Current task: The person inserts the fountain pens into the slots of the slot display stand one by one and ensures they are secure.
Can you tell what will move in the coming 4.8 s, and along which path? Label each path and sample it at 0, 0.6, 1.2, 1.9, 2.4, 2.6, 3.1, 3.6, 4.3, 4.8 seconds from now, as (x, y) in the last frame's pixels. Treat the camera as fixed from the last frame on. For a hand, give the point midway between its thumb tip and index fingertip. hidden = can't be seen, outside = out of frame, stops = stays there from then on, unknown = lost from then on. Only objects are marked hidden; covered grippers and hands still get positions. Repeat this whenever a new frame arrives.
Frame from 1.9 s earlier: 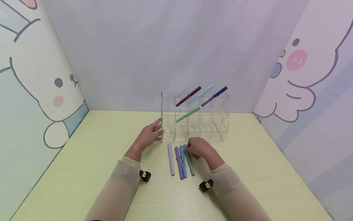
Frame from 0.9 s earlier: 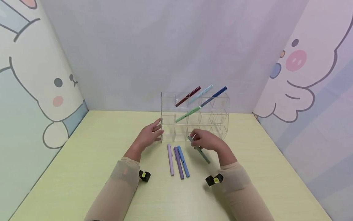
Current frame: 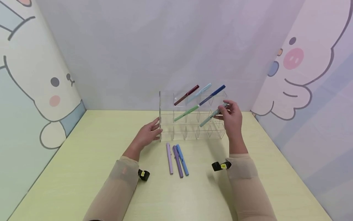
gray-green fountain pen: (213, 115) (212, 105) (200, 113) stops
right hand: (222, 103) (221, 95) (211, 103) (209, 104) (218, 99) (224, 100) (215, 116) (195, 140) (175, 153) (181, 150)

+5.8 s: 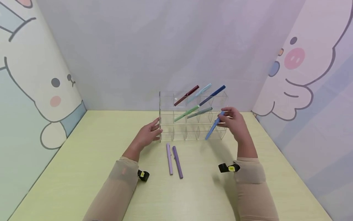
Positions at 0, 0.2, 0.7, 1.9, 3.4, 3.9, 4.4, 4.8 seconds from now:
medium blue fountain pen: (215, 125) (223, 115) (229, 108) (212, 112) stops
right hand: (221, 113) (234, 105) (243, 103) (225, 108) (187, 133) (170, 151) (172, 155) (176, 150)

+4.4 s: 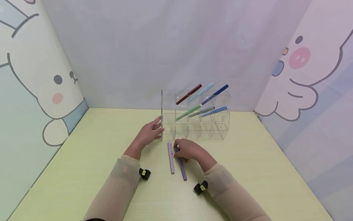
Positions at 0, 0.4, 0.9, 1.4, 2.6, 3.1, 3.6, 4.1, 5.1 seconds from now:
purple fountain pen: (181, 163) (185, 160) (191, 139) (200, 121) (189, 129) stops
pale lavender fountain pen: (171, 158) (171, 158) (171, 158) (171, 158) (171, 158) (171, 158) (171, 158) (171, 158) (181, 159)
right hand: (174, 154) (178, 148) (193, 127) (209, 112) (197, 123) (198, 123) (202, 119) (177, 134) (172, 157)

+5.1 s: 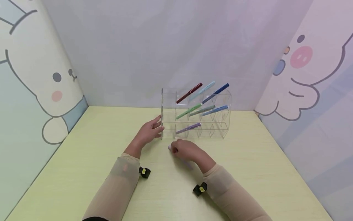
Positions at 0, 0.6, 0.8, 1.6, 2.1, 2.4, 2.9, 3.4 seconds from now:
pale lavender fountain pen: (181, 158) (187, 150) (189, 143) (210, 122) (216, 118) (214, 118) (211, 120) (209, 122)
right hand: (173, 155) (180, 146) (186, 138) (214, 113) (221, 110) (221, 109) (217, 112) (216, 115)

